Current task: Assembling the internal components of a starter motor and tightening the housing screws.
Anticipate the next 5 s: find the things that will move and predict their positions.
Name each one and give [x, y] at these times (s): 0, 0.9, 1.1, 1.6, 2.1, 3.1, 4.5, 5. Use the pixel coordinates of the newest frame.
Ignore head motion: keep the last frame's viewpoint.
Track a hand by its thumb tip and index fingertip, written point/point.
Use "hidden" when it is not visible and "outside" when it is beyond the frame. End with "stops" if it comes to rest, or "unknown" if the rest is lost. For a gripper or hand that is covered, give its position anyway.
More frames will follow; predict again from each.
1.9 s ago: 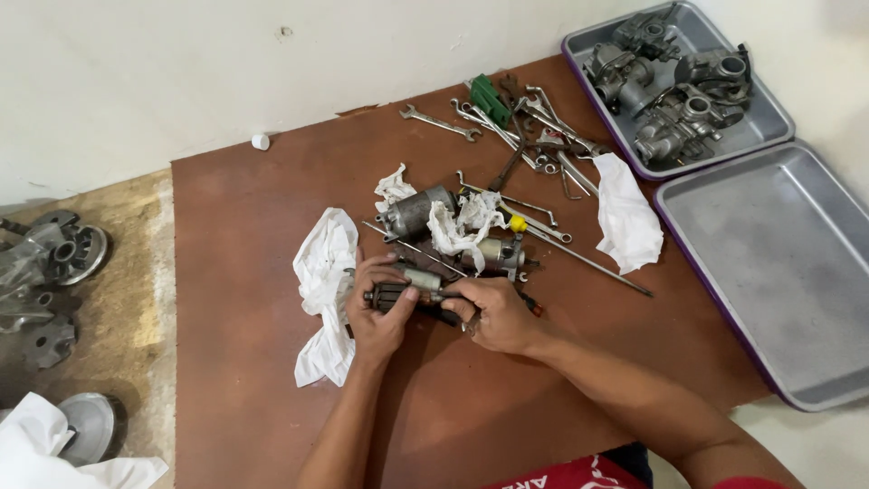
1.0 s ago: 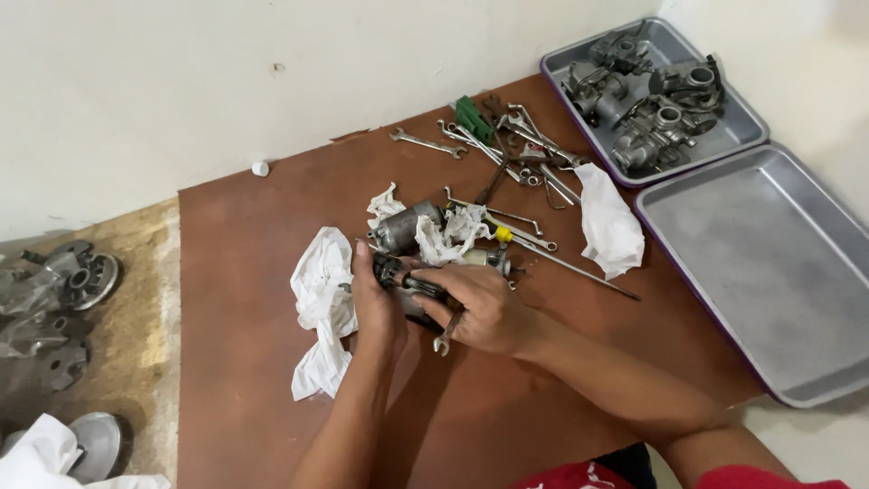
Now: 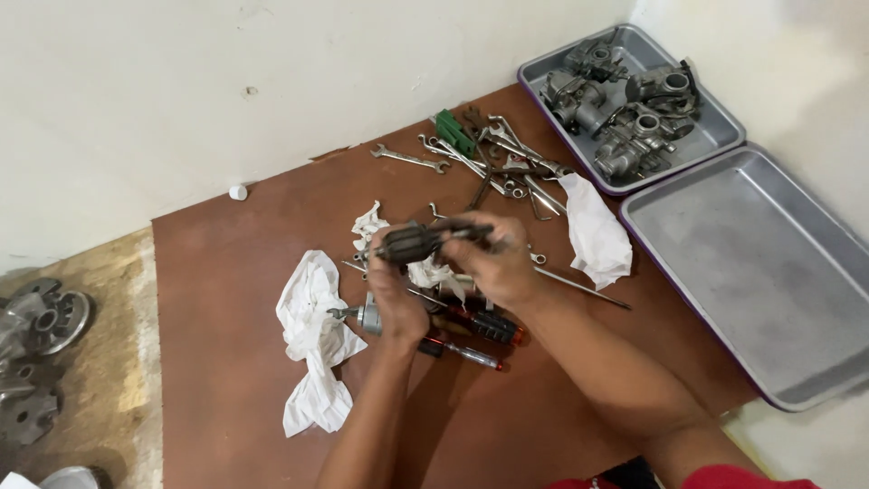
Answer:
dark motor armature with shaft: [418, 243] [435, 240] [432, 237] [427, 242] [433, 245] [434, 249] [474, 185] [468, 176]
small open-end wrench: [497, 247] [496, 227] [496, 228] [524, 239] [532, 250] [525, 256] hidden hidden
left hand: [376, 266]/[415, 228] [472, 246]/[431, 220] [473, 243]/[433, 225] [468, 255]/[432, 212] [465, 263]/[438, 214] [380, 254]/[429, 222] [302, 224]/[339, 200] [301, 223]/[339, 202]
right hand: [439, 247]/[438, 230] [467, 224]/[466, 243] [466, 228]/[464, 240] [458, 238]/[457, 232] [462, 253]/[463, 238] [443, 264]/[446, 249] [477, 196]/[477, 180] [478, 197]/[462, 178]

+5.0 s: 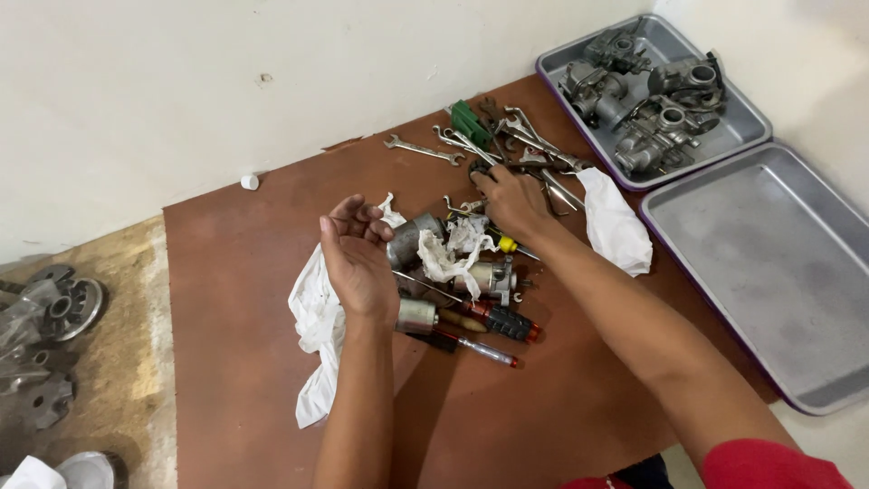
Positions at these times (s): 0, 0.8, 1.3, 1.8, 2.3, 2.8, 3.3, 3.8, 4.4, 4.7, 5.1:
dark motor armature with shaft: [482, 171] [467, 181] stops
small open-end wrench: hidden hidden hidden [475, 273] [415, 333] [421, 333] [461, 298] [460, 287] [458, 290] [460, 300] [456, 305]
silver starter motor: [413, 316] [413, 316] [413, 316] [413, 316] [395, 305] [393, 297] [415, 262] [421, 271] [421, 277] stops
crumpled grease-stained tissue: [454, 253] [454, 253] [442, 232] [443, 262] [425, 282] stops
left hand: [316, 217]/[354, 196] [271, 220]/[309, 196] [243, 223]/[283, 196] [237, 223]/[277, 195] [237, 222]/[277, 193] [214, 227]/[253, 194] [212, 225]/[252, 194] [213, 225]/[253, 193] [272, 207]/[303, 186] [330, 206]/[364, 189] [346, 208]/[407, 202]
right hand: [490, 193]/[473, 174] [498, 199]/[481, 177] [458, 249]/[455, 232] [466, 273]/[458, 266] [428, 325]/[415, 288] [398, 324]/[403, 275] [418, 294]/[429, 235] [412, 288]/[429, 233] [413, 290]/[426, 236] [422, 282]/[431, 246] [425, 273]/[420, 250]

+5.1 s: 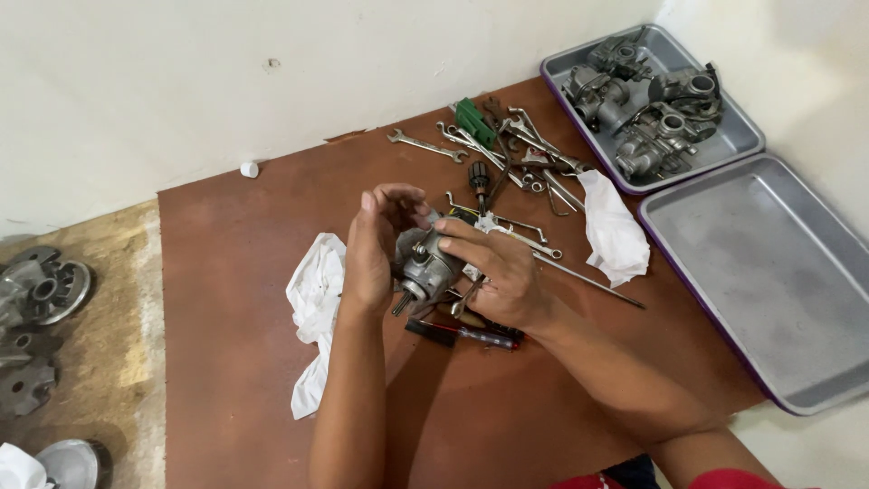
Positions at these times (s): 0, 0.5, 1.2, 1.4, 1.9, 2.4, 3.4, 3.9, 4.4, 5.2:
small open-end wrench: [467, 296] [499, 268] [535, 236] [540, 225] [545, 217] [525, 225] [463, 252] [463, 260] hidden hidden
silver starter motor: [430, 269] [444, 255] [477, 222] [485, 214] [494, 208] [482, 203] [490, 213] [486, 217] [457, 193] [379, 157]
left hand: [359, 195]/[418, 192] [343, 213]/[443, 185] [353, 213]/[436, 162] [364, 213]/[434, 162] [377, 217]/[437, 162] [498, 262]/[454, 177] [483, 266]/[443, 164] [488, 279]/[459, 178] [399, 240]/[327, 148] [295, 219]/[202, 162]
right hand: [436, 263]/[434, 239] [432, 273]/[443, 215] [498, 232]/[475, 228] [524, 220]/[487, 238] [535, 197]/[498, 234] [512, 183]/[469, 213] [516, 191]/[494, 232] [511, 181]/[479, 223] [460, 184]/[450, 195] [386, 181]/[386, 147]

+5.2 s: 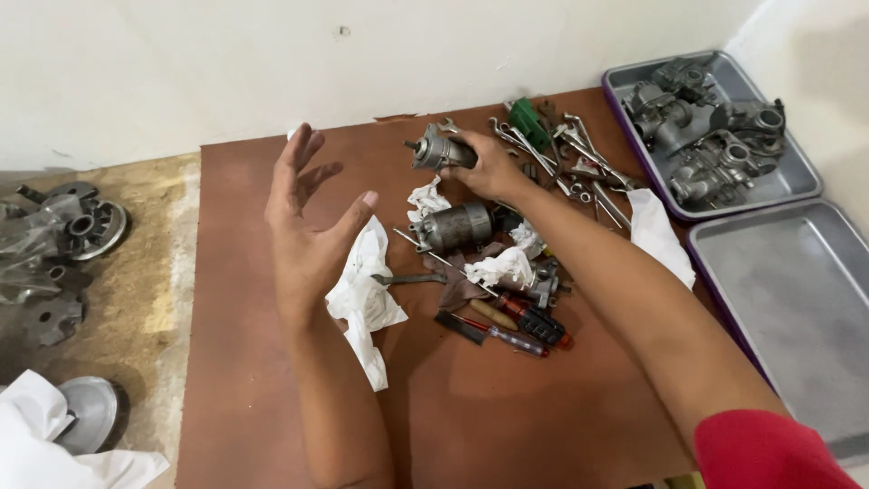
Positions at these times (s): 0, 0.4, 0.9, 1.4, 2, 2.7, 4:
small open-end wrench: hidden hidden hidden [506, 163] [535, 212] [525, 266] [484, 299]
silver starter motor: [443, 151] [429, 157] stops
left hand: [375, 198]/[301, 127] [365, 195]/[291, 126] [373, 198]/[301, 131] [384, 201]/[319, 133] [416, 204]/[366, 137] [475, 268]/[460, 213] [446, 268]/[434, 212]
right hand: [443, 175]/[448, 141] [429, 179]/[432, 146] [426, 173]/[431, 150] [485, 172]/[489, 154] [516, 227]/[512, 202] [514, 285]/[505, 248] [499, 280]/[493, 274]

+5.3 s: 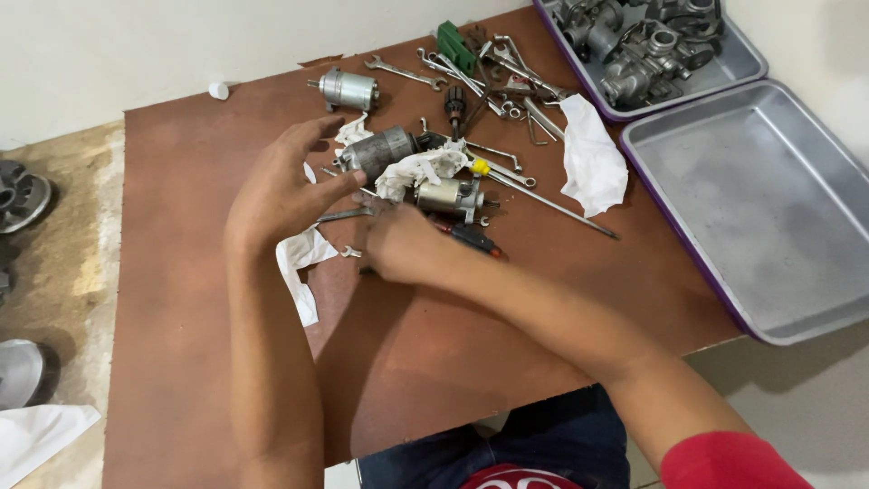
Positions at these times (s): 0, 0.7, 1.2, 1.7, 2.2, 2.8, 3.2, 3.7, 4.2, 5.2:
small open-end wrench: [357, 253] [381, 268] stops
brass-tinted starter motor: [449, 198] [439, 196] [431, 192] [426, 182] [431, 183] [435, 164] stops
crumpled grease-stained tissue: [418, 170] [418, 170] [418, 170] [402, 165] [415, 158] [401, 163] [421, 155] [449, 144] stops
long screwdriver with yellow and black handle: [496, 175] [496, 175] [496, 175] [496, 175] [496, 175] [496, 175] [496, 175] [496, 175] [498, 160] [499, 152]
left hand: [359, 183]/[339, 123] [356, 179]/[336, 119] [402, 197]/[389, 147] [405, 215]/[401, 150] [405, 204]/[408, 160] [389, 180]/[383, 159] [443, 210]/[422, 153] [450, 199]/[425, 154] [450, 197]/[419, 159] [451, 199]/[418, 163]
right hand: [365, 254]/[378, 257] [432, 208]/[446, 182] [440, 215]/[442, 183] [439, 207]/[420, 163] [449, 201]/[421, 158] [452, 184]/[432, 135] [446, 189]/[427, 142] [458, 176]/[448, 128] [507, 174]/[496, 148] [504, 182]/[509, 173]

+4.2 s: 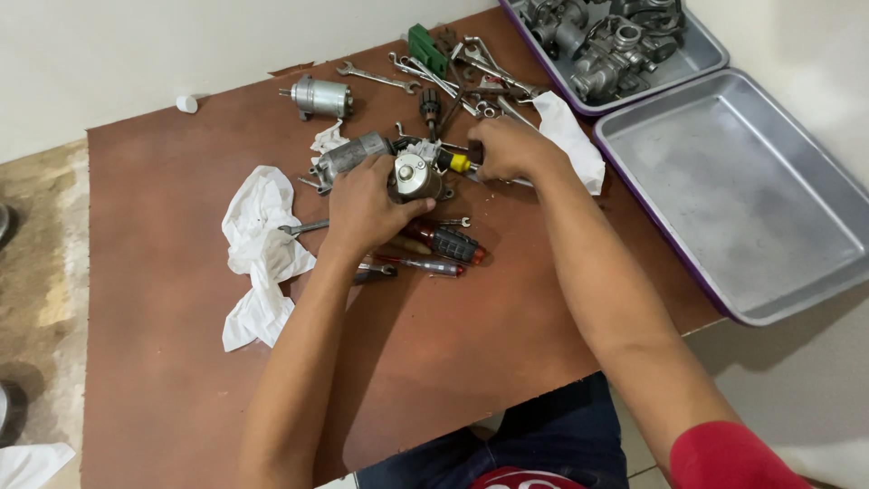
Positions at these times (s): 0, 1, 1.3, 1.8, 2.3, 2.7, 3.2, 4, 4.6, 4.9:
brass-tinted starter motor: [414, 175] [414, 176] [414, 175] [424, 180] [429, 182] [429, 196] [423, 195] [447, 201] stops
left hand: [430, 206]/[398, 171] [431, 208]/[397, 175] [430, 208]/[398, 174] [441, 214]/[413, 169] [439, 216]/[418, 171] [434, 230]/[425, 178] [438, 227]/[412, 181] [454, 220]/[436, 175] [445, 218]/[435, 178] [449, 213]/[431, 174]
right hand: [485, 181]/[473, 156] [482, 189]/[487, 180] [470, 179]/[474, 174] [460, 162]/[453, 161] [458, 170]/[453, 166] [457, 186]/[452, 184] [451, 189]/[453, 186] [479, 193]/[474, 199] [480, 199]/[481, 211] [470, 196]/[476, 213]

